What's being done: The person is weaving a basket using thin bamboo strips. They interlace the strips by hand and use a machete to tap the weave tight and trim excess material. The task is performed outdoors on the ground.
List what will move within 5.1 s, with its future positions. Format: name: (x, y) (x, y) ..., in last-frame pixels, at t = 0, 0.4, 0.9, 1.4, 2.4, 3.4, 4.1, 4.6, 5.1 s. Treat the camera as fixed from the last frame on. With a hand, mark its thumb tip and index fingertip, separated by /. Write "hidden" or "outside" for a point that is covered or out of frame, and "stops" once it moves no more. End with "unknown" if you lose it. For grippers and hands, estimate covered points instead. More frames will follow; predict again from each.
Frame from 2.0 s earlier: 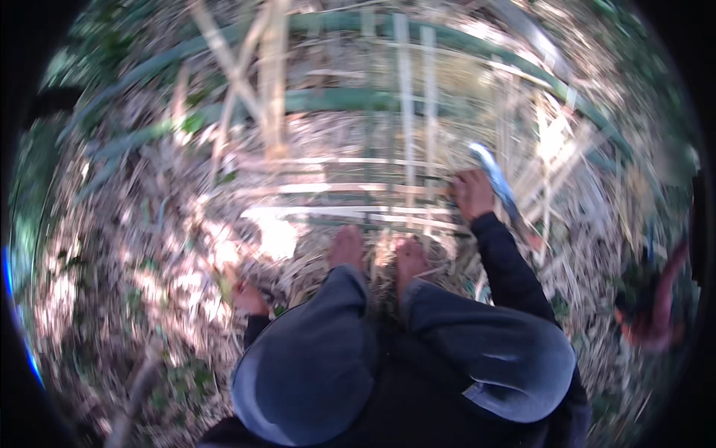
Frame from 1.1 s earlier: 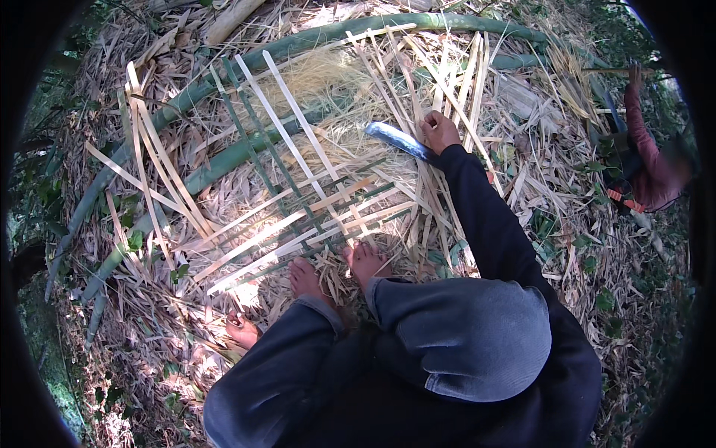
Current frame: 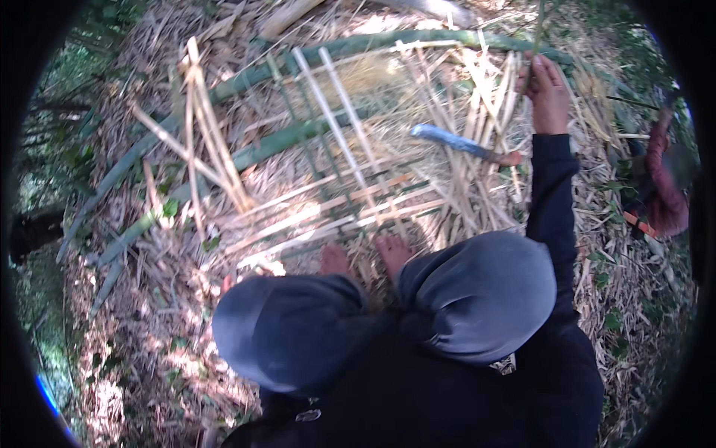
thin bamboo strip, green on one side and pale on the other: (535, 56) (477, 135) (456, 146) (413, 148) (405, 159) stops
left hand: (300, 248)/(297, 241) (289, 240)/(286, 233) (294, 220)/(291, 212) (302, 213)/(303, 209) (333, 247)/(334, 238) (323, 247)/(323, 241) stops
right hand: (533, 60)/(522, 55) (490, 144)/(488, 149) (457, 154)/(462, 156) (417, 151)/(422, 154) (409, 160)/(414, 162) stops

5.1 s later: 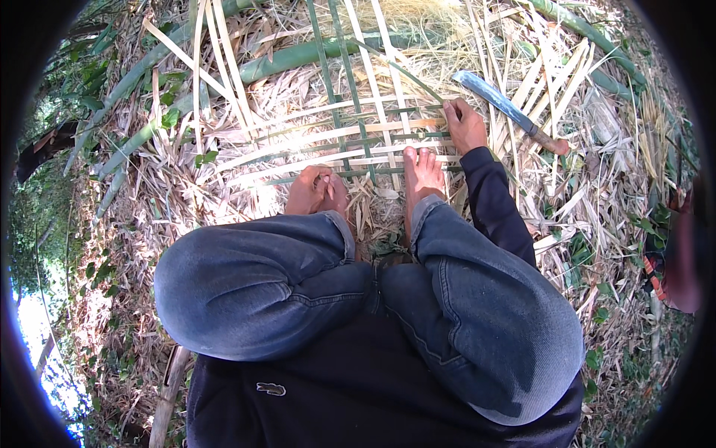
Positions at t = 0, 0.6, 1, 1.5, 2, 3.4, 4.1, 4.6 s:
thin bamboo strip, green on one side and pale on the other: (441, 102) (443, 102) (471, 112) (475, 122) (474, 123) (471, 125) (464, 120) (459, 119)
left hand: (326, 176)/(328, 171) (323, 179)/(325, 173) (235, 134)/(238, 126) (288, 118)/(295, 107) (282, 111)/(288, 99) (338, 67)/(337, 68) (350, 48)/(352, 49) (347, 29)/(348, 29)
right hand: (445, 105)/(449, 109) (447, 107)/(450, 108) (477, 116)/(478, 125) (482, 125)/(485, 129) (481, 125)/(484, 127) (479, 128)/(482, 129) (472, 123)/(474, 124) (466, 123)/(468, 125)

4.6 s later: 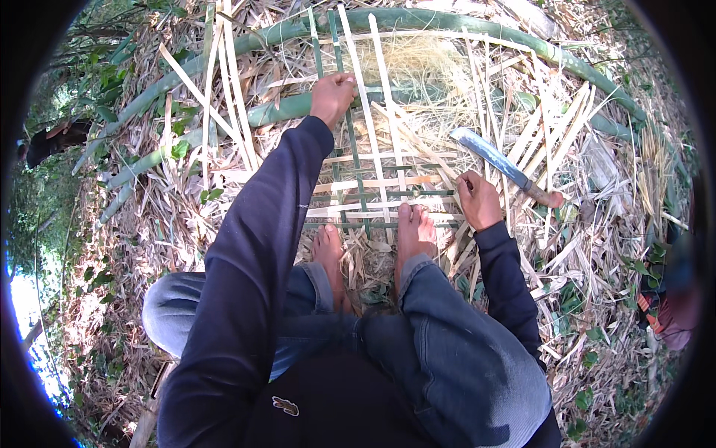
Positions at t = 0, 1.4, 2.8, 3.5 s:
thin bamboo strip, green on one side and pale on the other: (454, 176) (433, 88) (427, 83) (416, 74)
left hand: (351, 80)/(353, 79) (358, 89)/(361, 81) (326, 118)/(335, 118) (299, 80)/(299, 77)
right hand: (460, 180)/(462, 181) (438, 89)/(439, 91) (426, 84)/(428, 87) (442, 73)/(447, 75)

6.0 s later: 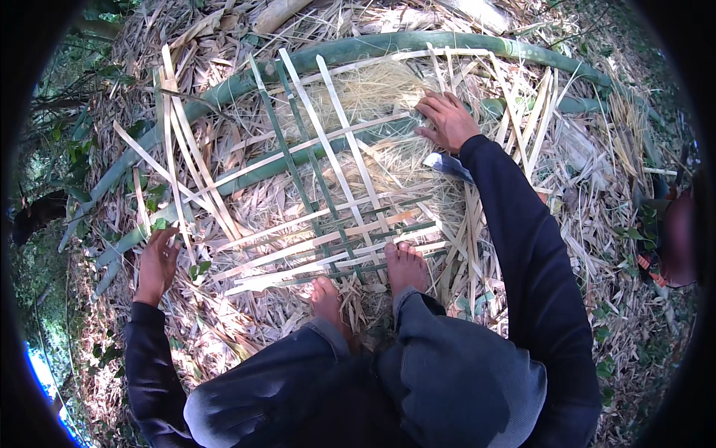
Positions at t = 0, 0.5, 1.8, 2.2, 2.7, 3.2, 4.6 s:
thin bamboo strip, green on one side and pale on the other: (295, 149) (295, 149) (278, 176) (285, 183) (287, 182) (306, 175) (298, 192)
left hand: (176, 245)/(174, 233) (204, 217)/(204, 210) (269, 175)/(268, 179) (273, 186)/(270, 188) (281, 179)/(280, 178) (283, 178)/(285, 175) (300, 190)/(300, 193)
right hand: (417, 128)/(419, 106) (423, 111)/(422, 102) (384, 135)/(388, 136) (383, 147)/(391, 150) (391, 144)/(389, 138) (420, 125)/(420, 120) (375, 161)/(385, 161)

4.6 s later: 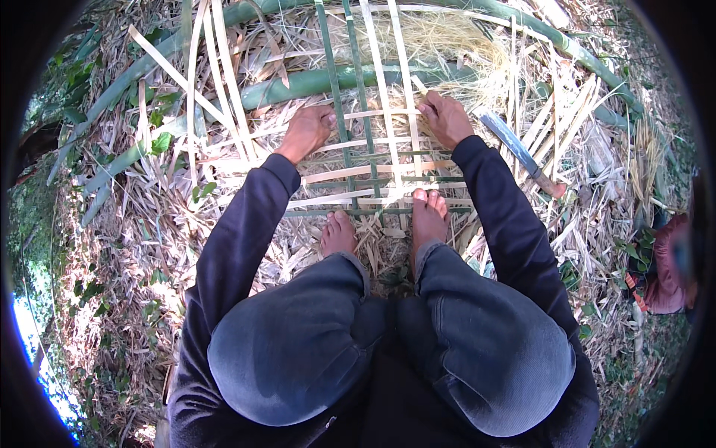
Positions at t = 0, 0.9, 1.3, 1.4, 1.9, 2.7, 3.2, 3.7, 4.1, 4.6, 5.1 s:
machete with wooden handle: (522, 156) (522, 156) (522, 156) (522, 156) (524, 161) (413, 155) (409, 156) (431, 141) (460, 159) (465, 152) (473, 145)
thin bamboo strip, green on one side and pale on the other: (330, 119) (347, 121) (340, 120) (344, 119) (343, 117) (328, 121) stops
left hand: (332, 118)/(331, 121) (325, 123)/(326, 121) (308, 125)/(310, 120) (311, 124)/(312, 119) (321, 125)/(320, 123) stops
right hand: (419, 105)/(428, 107) (448, 103)/(449, 104) (521, 125)/(521, 124) (527, 148)/(532, 147) (530, 180)/(543, 173) (464, 133)/(475, 115) (466, 130)/(480, 113) (493, 131)/(508, 118) (500, 146)/(512, 133) (496, 145)/(507, 128) (506, 145)/(521, 134)

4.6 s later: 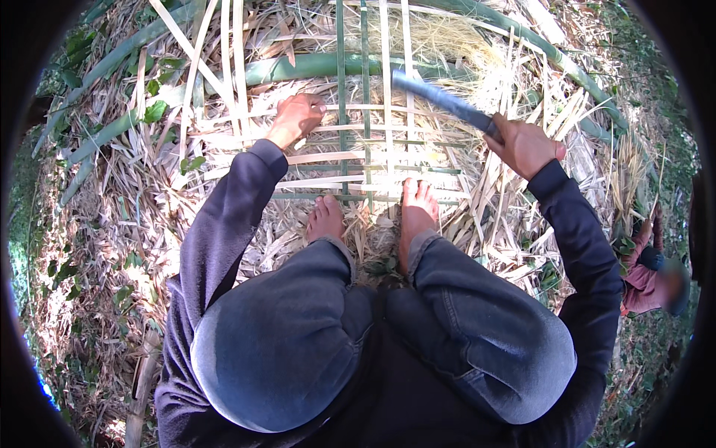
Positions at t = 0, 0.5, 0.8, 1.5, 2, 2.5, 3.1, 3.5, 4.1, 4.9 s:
machete with wooden handle: (475, 118) (485, 107) (455, 113) (448, 115) (443, 119) (398, 123) (389, 124) (369, 129) (389, 124) (428, 122)
right hand: (488, 140)/(499, 125) (498, 140)/(511, 131) (471, 139)/(481, 125) (467, 135)/(476, 120) (468, 136)/(481, 127) (465, 121)/(472, 121) (462, 129)/(473, 123) (462, 131)/(482, 117) (445, 136)/(457, 119) (480, 127)/(496, 115)

